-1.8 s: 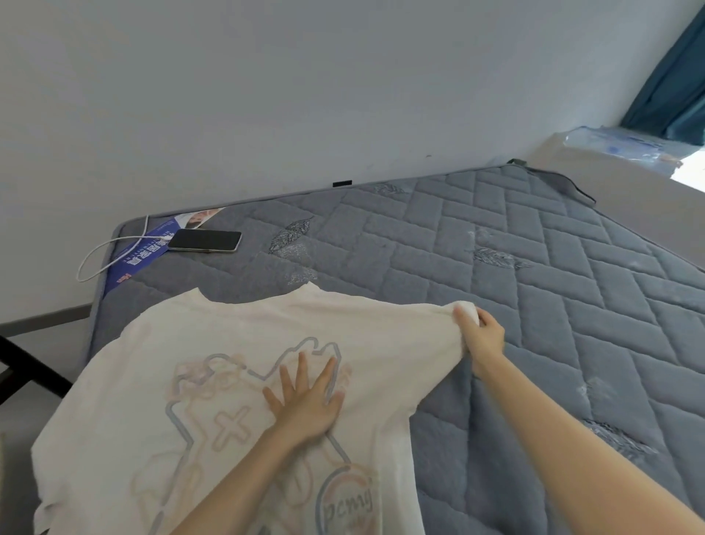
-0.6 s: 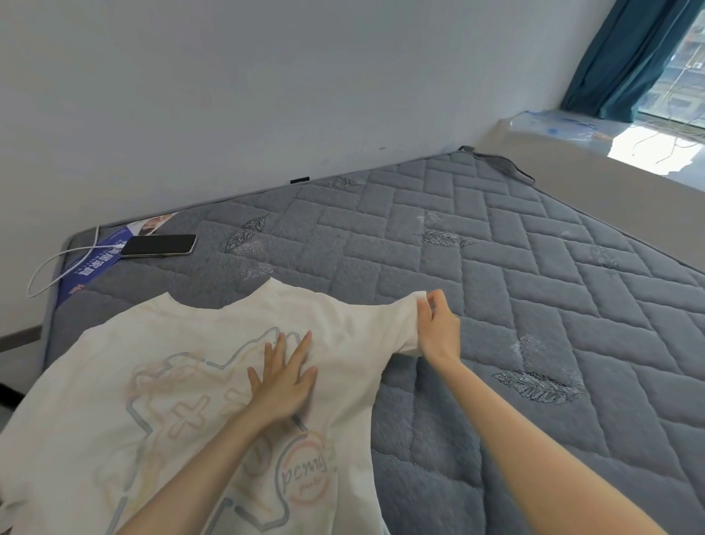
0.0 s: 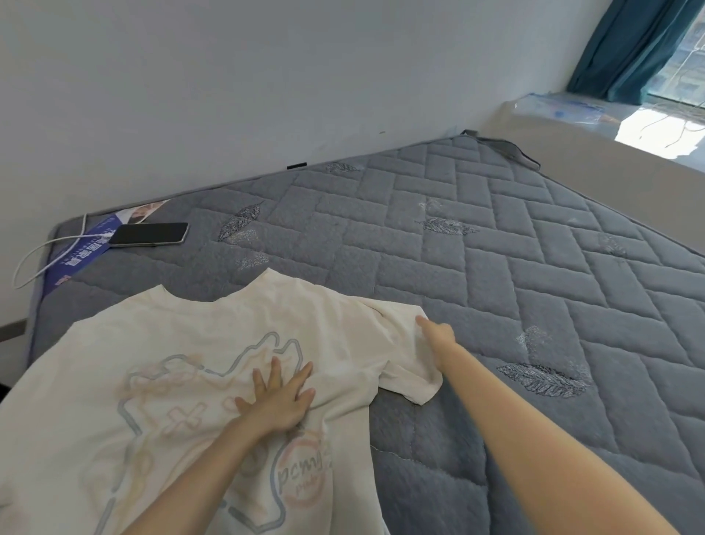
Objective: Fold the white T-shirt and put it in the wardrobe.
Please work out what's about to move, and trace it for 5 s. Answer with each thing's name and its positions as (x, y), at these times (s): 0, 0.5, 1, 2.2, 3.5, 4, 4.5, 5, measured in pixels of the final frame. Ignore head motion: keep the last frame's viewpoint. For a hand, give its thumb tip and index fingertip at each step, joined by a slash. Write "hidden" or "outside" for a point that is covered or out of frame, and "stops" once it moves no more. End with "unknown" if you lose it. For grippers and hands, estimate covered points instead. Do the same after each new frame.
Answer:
white printed T-shirt: (209, 425) (212, 423) (224, 417) (227, 386) (208, 431) (208, 430) (202, 432) (195, 439)
left hand: (314, 383)/(310, 360) (340, 363)/(334, 344) (252, 314)/(252, 296) (135, 291)/(135, 289) (308, 383)/(263, 347) (320, 421)/(269, 356) (289, 399)/(266, 362) (260, 371)/(261, 349)
right hand: (418, 319)/(432, 331) (432, 290)/(429, 293) (347, 291)/(340, 287) (273, 272)/(273, 250) (405, 330)/(434, 344) (428, 338)/(437, 348) (356, 296)/(366, 279) (346, 332)/(342, 328)

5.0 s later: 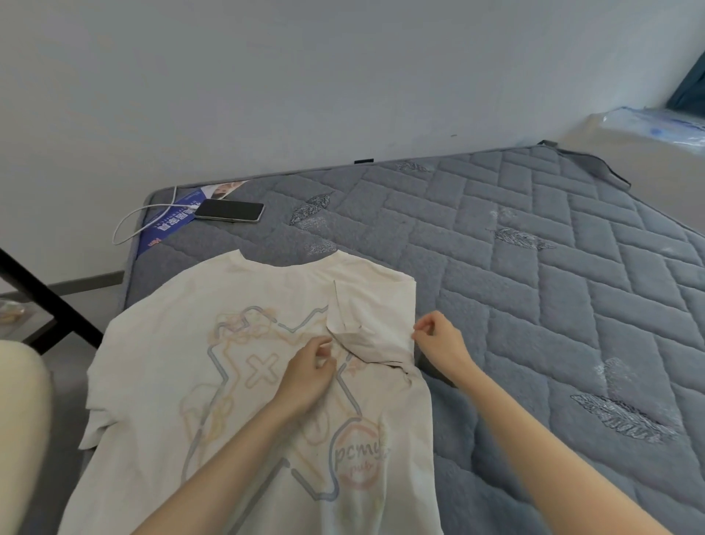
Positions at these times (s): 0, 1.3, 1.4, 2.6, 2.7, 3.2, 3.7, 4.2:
white printed T-shirt: (264, 408) (271, 416) (270, 417) (274, 408) (272, 408) (284, 414) (284, 423) (250, 417)
left hand: (331, 355)/(331, 334) (350, 346)/(364, 345) (344, 361)/(363, 362) (367, 360)/(356, 330) (361, 361)/(355, 338) (221, 360)/(224, 348) (106, 419)/(118, 432) (96, 420)/(88, 430)
right hand: (417, 332)/(413, 326) (411, 367)/(425, 378) (408, 385)/(422, 395) (419, 306)/(424, 297) (420, 308)/(423, 284) (315, 300)/(307, 285) (178, 364)/(168, 353) (115, 340)/(106, 339)

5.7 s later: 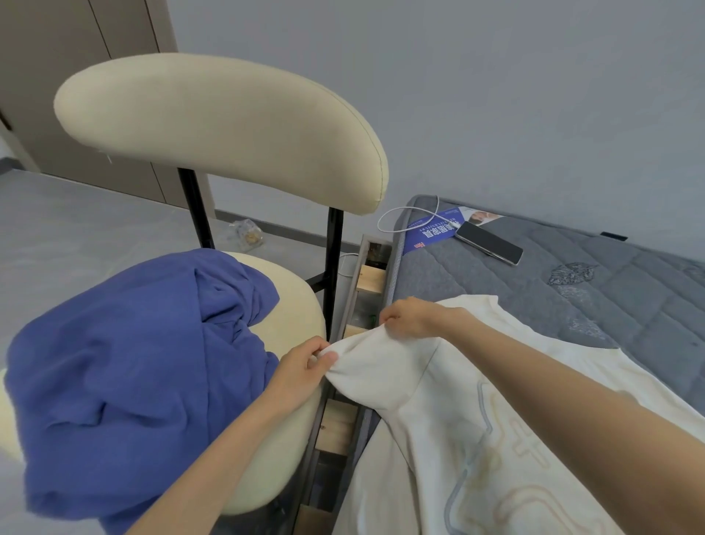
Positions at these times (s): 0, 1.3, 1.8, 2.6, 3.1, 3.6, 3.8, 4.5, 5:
white printed T-shirt: (507, 441) (493, 439) (538, 467) (545, 474) (530, 465) (541, 482) (541, 482) (536, 474) (529, 466)
left hand: (332, 352)/(332, 362) (325, 359)/(307, 377) (430, 385)/(430, 374) (426, 415)/(425, 396) (415, 415)/(407, 397) (453, 411)/(440, 367) (456, 403)/(450, 363) (491, 351)/(497, 300) (487, 358)/(473, 313)
right hand: (388, 322)/(381, 328) (380, 242)/(368, 246) (487, 280)/(476, 277) (434, 313)/(445, 317) (453, 297)/(442, 290) (465, 365)/(476, 338) (510, 360)/(505, 331) (636, 436)/(685, 373) (642, 428)/(646, 385)

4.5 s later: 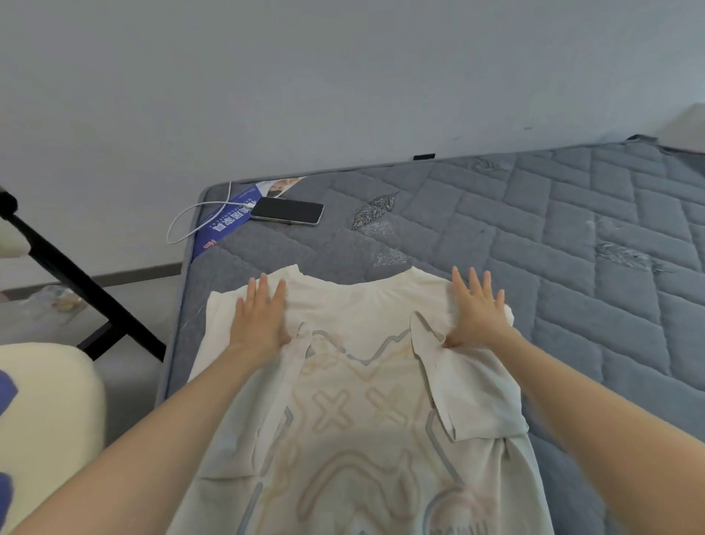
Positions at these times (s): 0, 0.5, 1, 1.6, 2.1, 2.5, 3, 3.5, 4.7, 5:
white printed T-shirt: (358, 430) (359, 422) (358, 428) (363, 412) (367, 502) outside outside (359, 478) (350, 479) (352, 479)
left hand: (291, 329)/(279, 275) (295, 336)/(271, 296) (267, 285)/(277, 280) (234, 312)/(260, 285) outside/(257, 467) (222, 533)/outside (205, 408)/(206, 377) (227, 339)/(223, 357) (360, 366)/(368, 328) (375, 391)/(377, 358)
right hand: (439, 343)/(458, 268) (445, 333)/(441, 291) (474, 293)/(470, 282) (502, 285)/(491, 270) (495, 463)/(482, 430) outside/(464, 527) (388, 451)/(359, 406) (327, 367)/(323, 332) (504, 342)/(503, 339) (507, 336)/(502, 366)

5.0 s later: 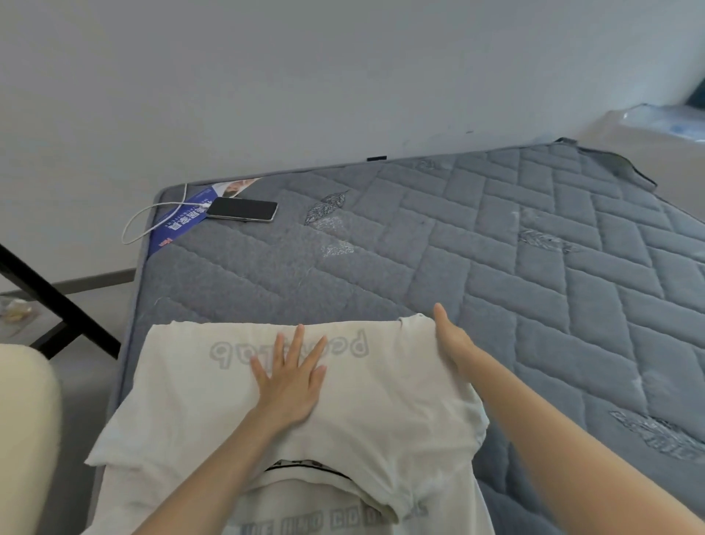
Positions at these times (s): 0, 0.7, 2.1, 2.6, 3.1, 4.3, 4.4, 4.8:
white printed T-shirt: (303, 441) (307, 444) (306, 527) outside outside outside outside outside
left hand: (321, 361)/(324, 333) (326, 359)/(324, 332) outside/(195, 517) outside outside outside outside outside
right hand: (436, 306)/(436, 335) (458, 324)/(463, 351) outside outside outside outside outside outside

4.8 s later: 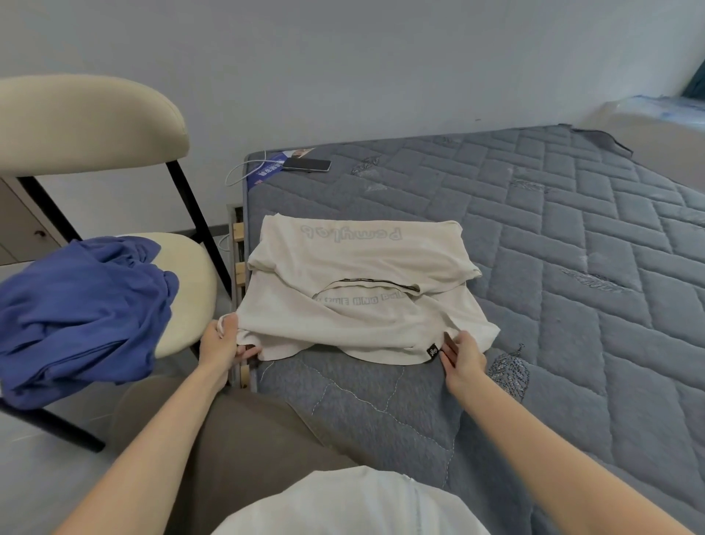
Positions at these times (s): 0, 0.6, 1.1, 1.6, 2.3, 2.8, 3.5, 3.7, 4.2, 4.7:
white printed T-shirt: (361, 289) (358, 290) (357, 297) (359, 297) (363, 299) (367, 267) (359, 224) stops
left hand: (234, 316)/(240, 323) (237, 348)/(241, 339) (220, 363)/(230, 348) (209, 349)/(222, 340) (234, 352)/(227, 342) (241, 281)/(240, 280) (267, 201)/(276, 206) (304, 214)/(299, 204) (335, 252)/(342, 245) (357, 230)/(365, 229)
right hand: (453, 342)/(450, 339) (453, 345)/(454, 345) (467, 364)/(478, 374) (519, 354)/(514, 355) (475, 354)/(480, 356) (469, 278)/(468, 275) (442, 213)/(441, 212) (418, 224)/(425, 216) (409, 240)/(413, 226) (395, 238)/(388, 232)

